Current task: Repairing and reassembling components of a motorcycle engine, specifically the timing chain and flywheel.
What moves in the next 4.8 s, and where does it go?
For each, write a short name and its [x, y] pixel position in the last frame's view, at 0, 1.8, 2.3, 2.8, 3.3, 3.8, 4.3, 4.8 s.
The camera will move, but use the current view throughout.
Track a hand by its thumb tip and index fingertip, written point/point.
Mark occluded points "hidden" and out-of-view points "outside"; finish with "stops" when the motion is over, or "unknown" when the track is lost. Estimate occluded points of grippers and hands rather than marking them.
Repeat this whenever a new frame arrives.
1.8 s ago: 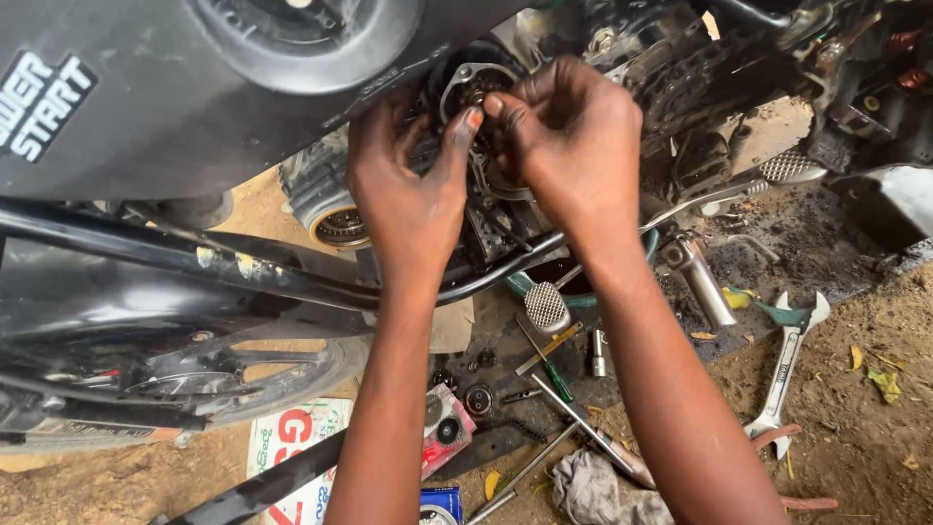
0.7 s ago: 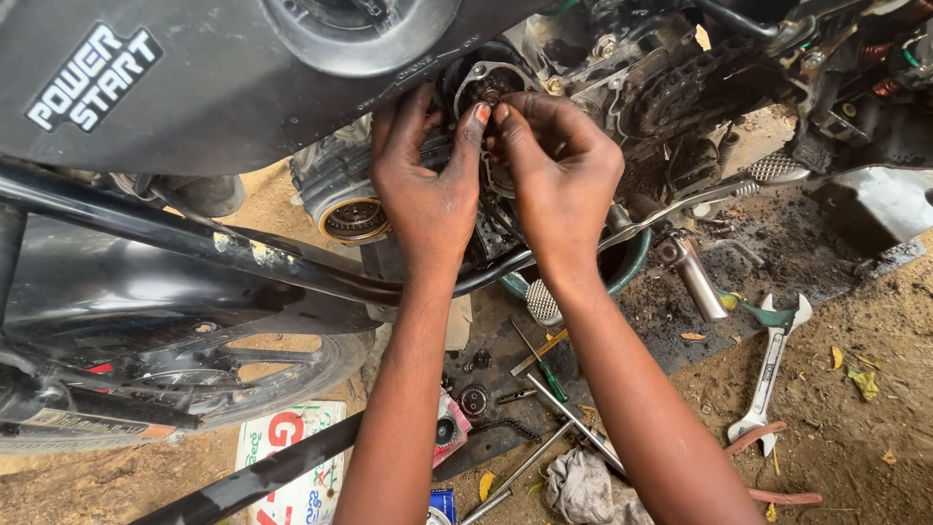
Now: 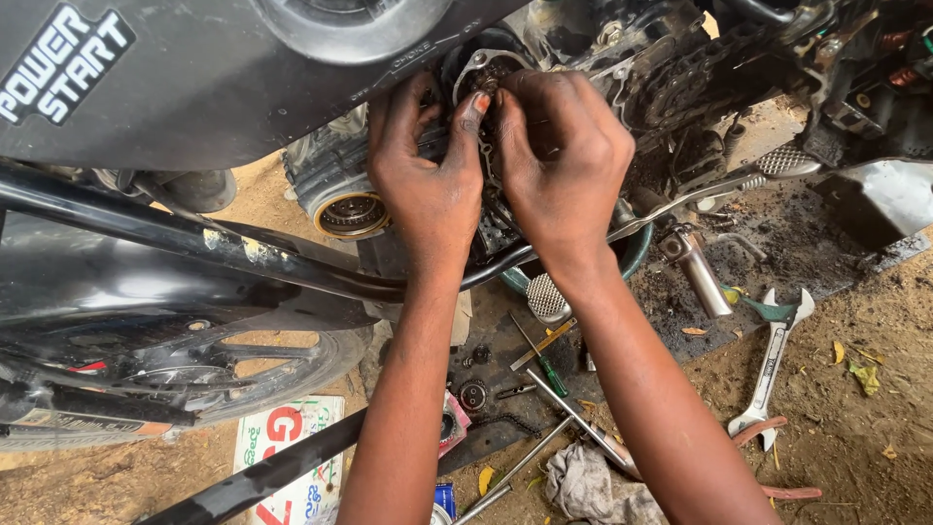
red-handled circlip pliers: [748, 464] [748, 464] [765, 453] [764, 451] [637, 365] [538, 163] [540, 132] [523, 128]
right hand: [513, 92]/[512, 85] [657, 371]/[674, 370] [769, 498]/[716, 447] [761, 478]/[720, 422] [684, 413]/[623, 324] [561, 191]/[553, 126] [558, 176]/[531, 110] [562, 172]/[535, 116]

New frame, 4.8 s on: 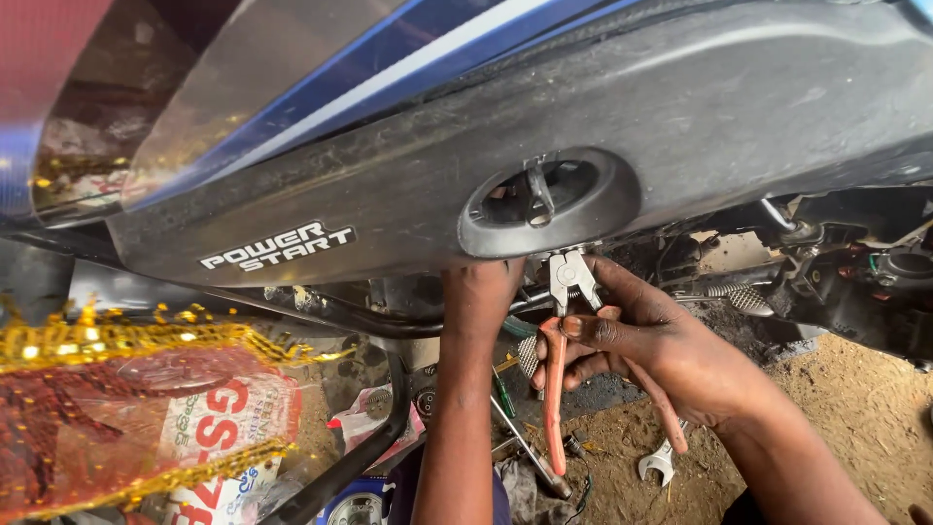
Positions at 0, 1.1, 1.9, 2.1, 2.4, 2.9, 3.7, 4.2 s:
left hand: [520, 233]/[510, 210] [521, 236]/[504, 209] [519, 236]/[503, 216] [521, 239]/[505, 220] [520, 239]/[506, 220] [522, 238]/[508, 220] [532, 242]/[520, 229] [528, 243]/[518, 229]
right hand: [585, 328]/[561, 265] [593, 322]/[557, 265] [598, 320]/[552, 266] [599, 325]/[559, 266] [599, 323]/[556, 269] [602, 321]/[562, 269] [600, 310]/[559, 263] [583, 300]/[559, 265]

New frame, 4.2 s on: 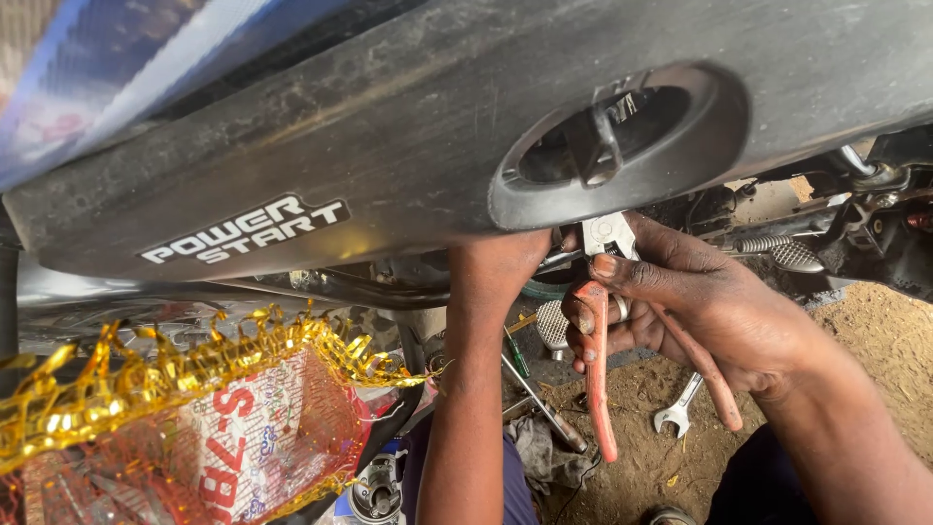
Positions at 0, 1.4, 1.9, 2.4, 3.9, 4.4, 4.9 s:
red-handled circlip pliers: [615, 281] [623, 294] [620, 314] [611, 327] hidden [599, 482] [599, 482]
dirty grey rag: [551, 452] [551, 452] [551, 452] [551, 452] [551, 452] [551, 452] [522, 463]
left hand: [547, 202]/[536, 187] [554, 193]/[537, 167] [558, 193]/[537, 172] [560, 195]/[524, 161] unknown
right hand: [610, 266]/[582, 226] [614, 288]/[577, 247] [609, 312]/[572, 268] [599, 326]/[563, 284] [580, 493]/[579, 486] [476, 459]/[466, 453] [549, 491]/[507, 486]

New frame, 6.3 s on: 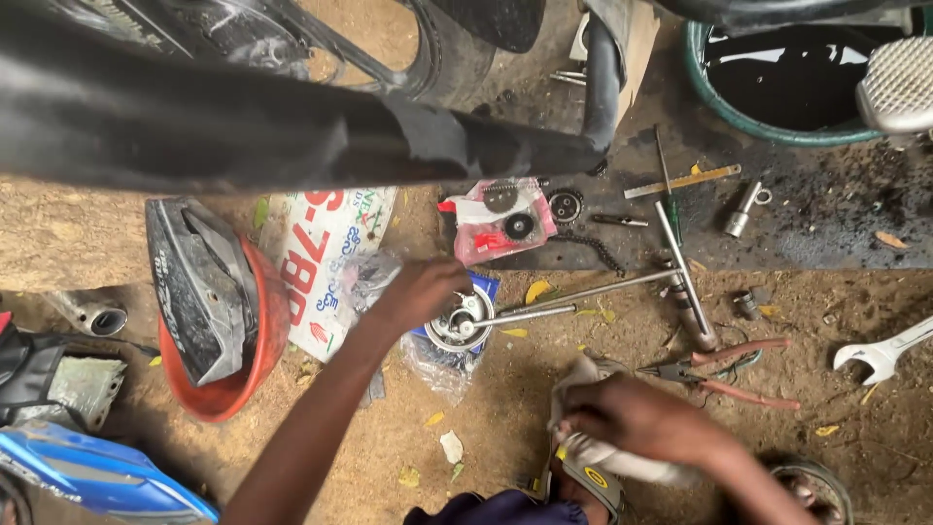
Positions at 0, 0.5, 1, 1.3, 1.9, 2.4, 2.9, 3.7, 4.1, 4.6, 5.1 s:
dirty grey rag: [601, 435] [579, 437] [585, 438] [598, 439] [688, 455] hidden hidden hidden hidden hidden hidden
small metal bolt: hidden hidden hidden [457, 299] [716, 341] outside hidden hidden hidden hidden hidden
left hand: [461, 295]/[468, 286] [449, 295]/[474, 283] [450, 297]/[465, 287] [458, 302]/[461, 290] [695, 329]/[701, 308] outside outside outside outside outside outside
right hand: [574, 418]/[567, 412] [563, 417]/[559, 381] [570, 416]/[566, 379] [579, 406]/[564, 377] [757, 351]/[746, 325] outside outside outside outside outside outside

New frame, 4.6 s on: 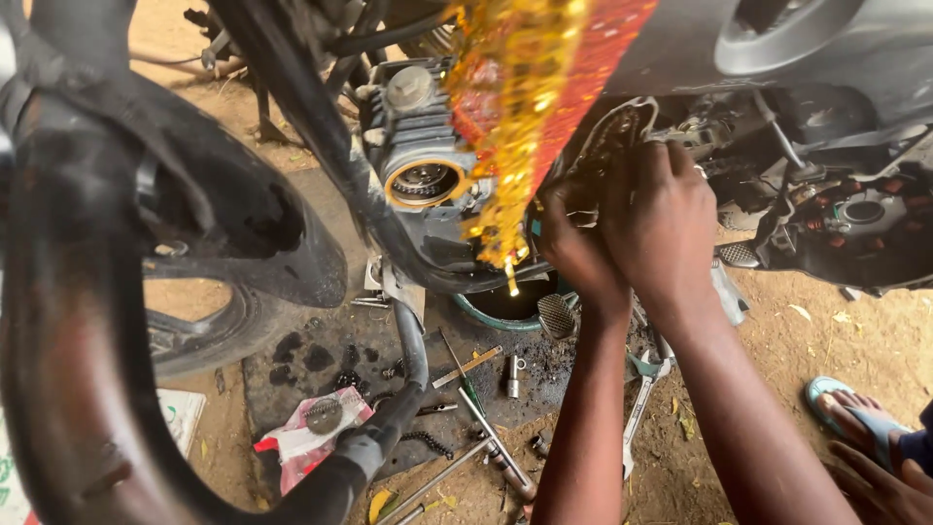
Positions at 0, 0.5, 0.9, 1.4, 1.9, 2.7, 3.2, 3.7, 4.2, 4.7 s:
left hand: [606, 190]/[589, 176] [612, 176]/[597, 172] [618, 175]/[611, 164] [616, 173]/[610, 169] [619, 176]/[612, 169] [614, 173]/[609, 170] [615, 173]/[608, 169] [615, 178]/[584, 174] [609, 182]/[585, 178] [609, 186]/[587, 172]
right hand: [621, 163]/[637, 166] [646, 139]/[655, 157] [633, 154]/[649, 162] [642, 143]/[654, 157] [649, 144]/[653, 159] [645, 141]/[643, 158] [643, 146]/[631, 156] [639, 172]/[649, 148] [636, 157]/[640, 158] [643, 168]/[634, 149]

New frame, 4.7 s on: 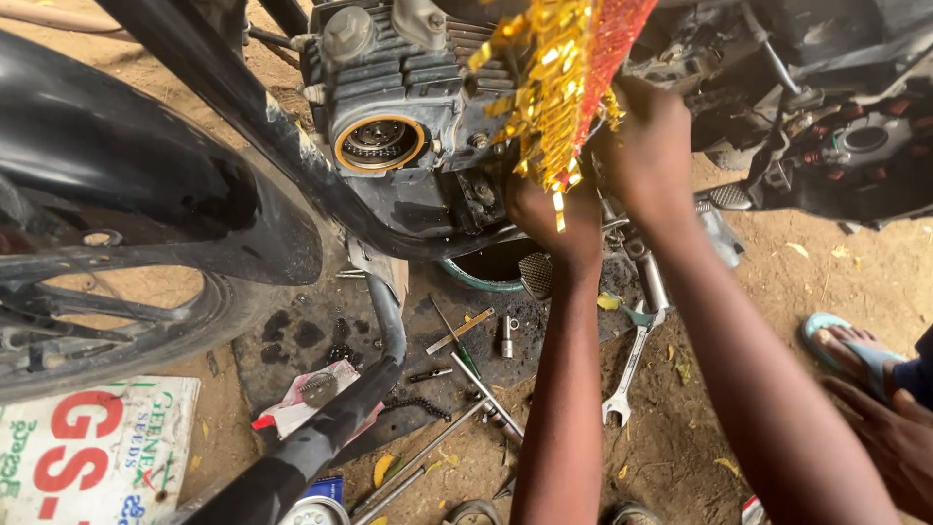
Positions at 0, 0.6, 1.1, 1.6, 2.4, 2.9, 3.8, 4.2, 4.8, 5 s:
T-handle socket wrench: [443, 435] [443, 435] [443, 435] [443, 435] [443, 435] [443, 435] [449, 472] [468, 465] [543, 445] [559, 442]
left hand: [574, 143]/[550, 129] [591, 146]/[564, 137] [612, 149]/[571, 137] [579, 136]/[558, 142] [571, 407]/[595, 394] [502, 411]/[513, 403] [576, 118]/[592, 93] [581, 121]/[597, 93] [594, 128]/[593, 93] [593, 123]/[602, 96]
right hand: [608, 120]/[598, 100] [609, 119]/[602, 114] [601, 133]/[612, 141] [672, 179]/[666, 166] [582, 438]/[586, 430] [485, 427]/[495, 391] [482, 413]/[487, 403] [487, 400]/[487, 404] [554, 422]/[555, 448] [579, 418]/[582, 449]

